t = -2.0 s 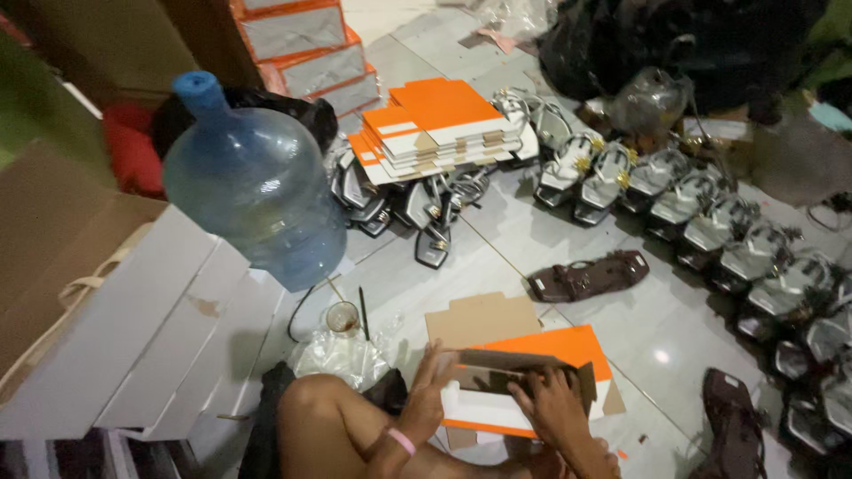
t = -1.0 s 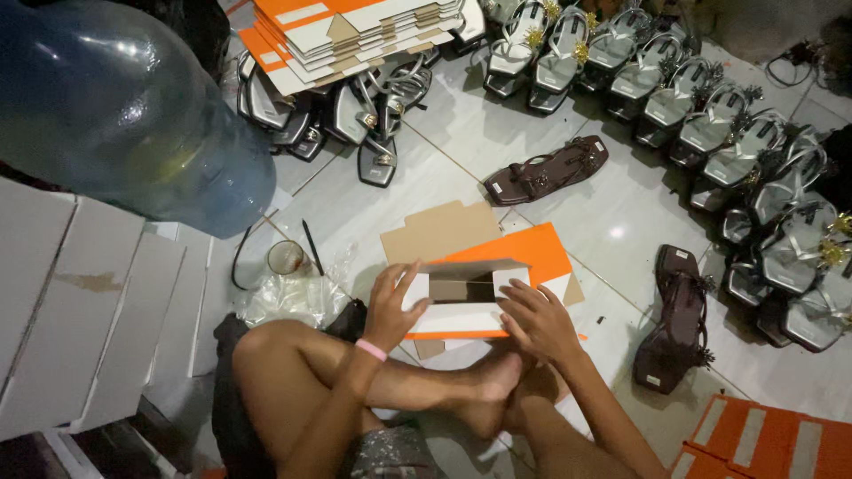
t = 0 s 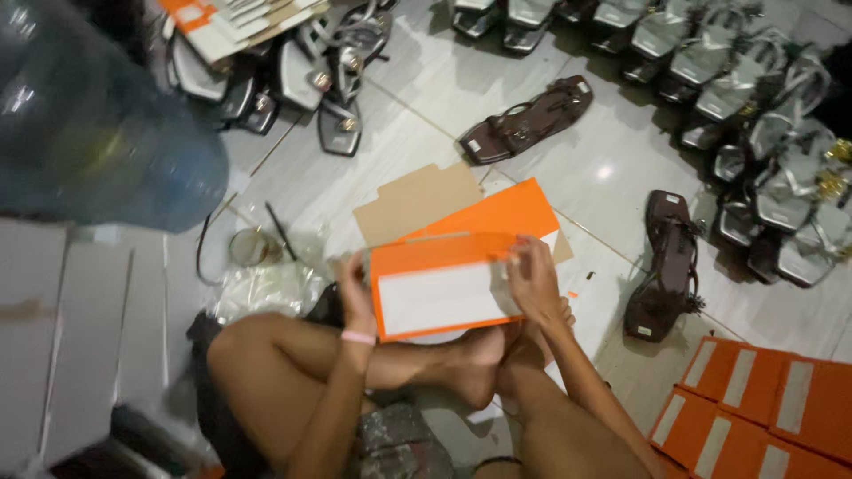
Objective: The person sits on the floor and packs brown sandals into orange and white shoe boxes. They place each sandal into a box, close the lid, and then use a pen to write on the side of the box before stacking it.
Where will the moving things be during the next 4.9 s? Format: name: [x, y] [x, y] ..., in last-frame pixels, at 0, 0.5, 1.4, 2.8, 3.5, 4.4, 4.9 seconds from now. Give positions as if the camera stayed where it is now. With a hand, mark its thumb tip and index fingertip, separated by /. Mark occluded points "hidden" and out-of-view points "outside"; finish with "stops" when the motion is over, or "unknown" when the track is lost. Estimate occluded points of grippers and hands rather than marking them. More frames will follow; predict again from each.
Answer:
orange and white shoe box: [446, 283] [451, 250] [460, 256] [460, 256] [461, 250] [452, 253] outside
brown sandal: [663, 266] [663, 266] [623, 292] [587, 275] [466, 260] [449, 270] [449, 270]
brown sandal: hidden hidden [609, 244] [464, 275] hidden hidden hidden
left hand: [334, 245]/[355, 238] [370, 195]/[376, 207] [490, 281]/[506, 260] [423, 287]/[428, 252] [409, 303]/[414, 261] [390, 286]/[375, 263] [436, 307]/[440, 278]
right hand: [500, 263]/[515, 244] [512, 289]/[534, 256] [653, 340]/[660, 320] [663, 273]/[644, 264] [515, 257]/[518, 233] [480, 311]/[466, 295] outside

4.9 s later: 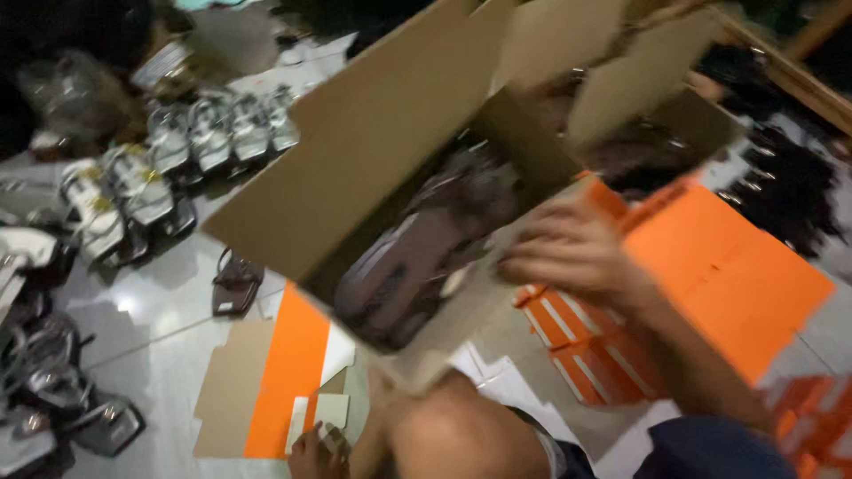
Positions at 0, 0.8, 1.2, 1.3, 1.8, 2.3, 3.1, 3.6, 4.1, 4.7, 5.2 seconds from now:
orange and white shoe box: [406, 220] [733, 244] [549, 313] [549, 313] hidden hidden hidden hidden hidden hidden hidden
orange and white shoe box: [277, 375] [277, 375] [277, 375] [277, 375] [296, 389] [306, 354] [292, 365] [290, 371] [292, 370] [254, 402] [229, 423]
left hand: [336, 419]/[315, 400] [326, 414]/[335, 370] [334, 449]/[338, 390] [338, 451]/[336, 393] [307, 436]/[240, 454] [313, 402]/[286, 383] [292, 394]/[234, 391] [293, 397]/[254, 388] [305, 383]/[283, 394] [196, 472]/[208, 449] [203, 460]/[188, 477]
right hand: [527, 272]/[511, 264] [771, 270]/[771, 235] [508, 320]/[505, 315] [438, 326]/[432, 321] [367, 362]/[364, 344] [317, 347]/[316, 327] [360, 309]/[328, 298] [350, 334]/[334, 327] [328, 326]/[312, 296] [334, 334]/[336, 311] [317, 331]/[298, 315]

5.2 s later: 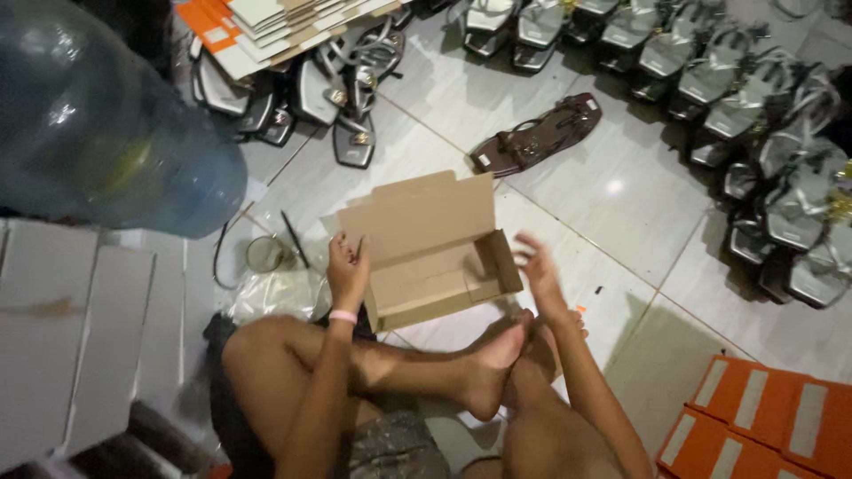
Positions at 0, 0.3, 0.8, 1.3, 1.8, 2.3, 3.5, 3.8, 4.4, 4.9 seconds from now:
brown sandal: [535, 136] [535, 136] [573, 138] [522, 279] [502, 286] [563, 275] [457, 278] [453, 275] [455, 287] [449, 299]
brown sandal: hidden hidden hidden [490, 251] [464, 269] [434, 304] hidden hidden hidden hidden
left hand: [367, 233]/[349, 229] [363, 306]/[335, 290] [356, 317]/[340, 305] [433, 292]/[404, 229] [391, 289]/[392, 263] [377, 294]/[395, 290] [400, 318]/[406, 273] [405, 320]/[405, 282] [407, 325]/[404, 276] [402, 317]/[413, 284]
right hand: [514, 258]/[517, 229] [496, 174]/[485, 174] [545, 189]/[553, 177] [616, 294]/[608, 268] [591, 279]/[577, 253] [604, 265]/[590, 276] [500, 251]/[497, 243] [509, 283]/[506, 255] [499, 262]/[509, 255] [505, 290]/[510, 269]

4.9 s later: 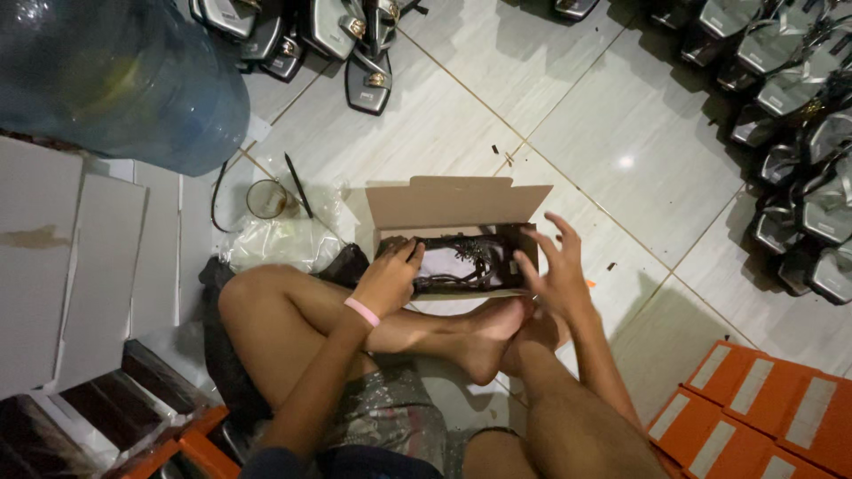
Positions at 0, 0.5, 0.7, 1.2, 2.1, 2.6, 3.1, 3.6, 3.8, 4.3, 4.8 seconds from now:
orange and white shoe box: [457, 242] [470, 245] [697, 302] outside outside hidden hidden hidden hidden hidden hidden
left hand: [406, 276]/[420, 243] [403, 280]/[389, 240] [452, 285]/[443, 241] [484, 272]/[486, 247] [566, 377]/[582, 356] outside outside [376, 284]/[347, 250] [490, 109]/[484, 106] [429, 149]/[425, 135] [342, 336]/[322, 305]
right hand: [516, 258]/[524, 237] [475, 294]/[468, 285] [563, 298]/[553, 286] outside outside [596, 343]/[554, 325] [555, 293]/[539, 292] [558, 243]/[571, 254] [578, 255]/[594, 228] [338, 9]/outside outside

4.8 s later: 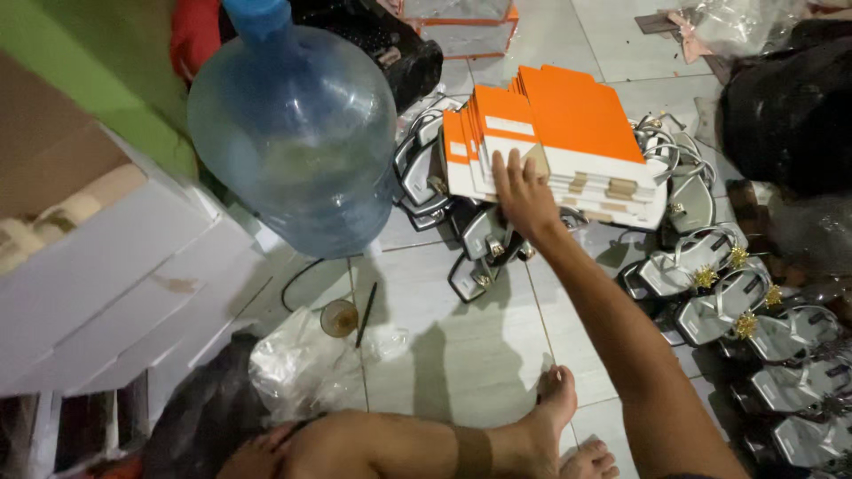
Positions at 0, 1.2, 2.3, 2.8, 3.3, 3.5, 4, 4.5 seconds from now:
stack of flat orange box blanks: [556, 144] [520, 334] [566, 381] [540, 360] [535, 354] stops
black pen: [366, 314] [366, 314] [366, 314] [366, 314] [363, 315] [364, 308] [392, 321] [459, 358]
left hand: [298, 453]/[304, 406] [317, 448]/[290, 429] [461, 388]/[436, 362] [474, 389]/[442, 364] [365, 334]/[360, 320] [364, 327]/[355, 331] [378, 342]/[369, 340] [435, 369]/[431, 361]
right hand: [507, 185]/[500, 148] [587, 327]/[618, 312] [617, 373]/[618, 347] [592, 373]/[621, 352] [598, 395]/[604, 379] [625, 431]/[626, 413] outside [585, 406]/[589, 376]

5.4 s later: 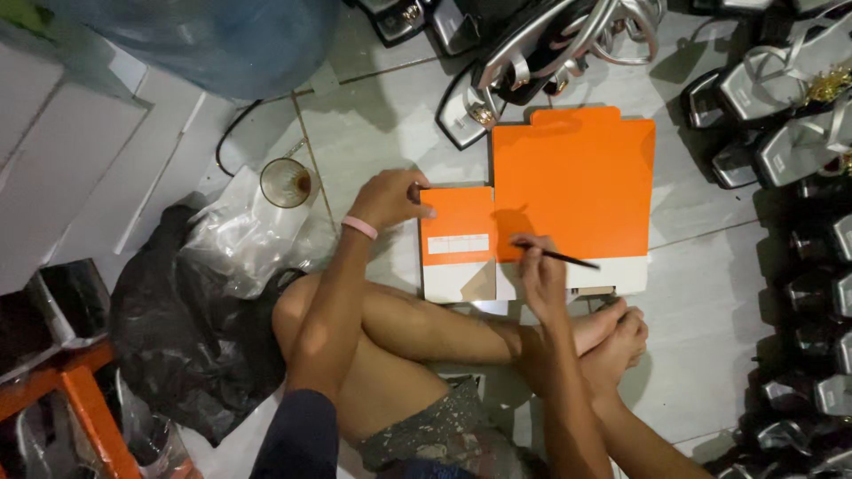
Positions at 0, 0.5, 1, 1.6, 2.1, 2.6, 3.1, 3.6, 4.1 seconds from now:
black pen: [556, 255] [509, 273] [505, 267] stops
right hand: [527, 241]/[515, 235] [473, 257]/[480, 252] [467, 243]/[473, 249] [464, 242]/[471, 247] [465, 244]/[471, 251] stops

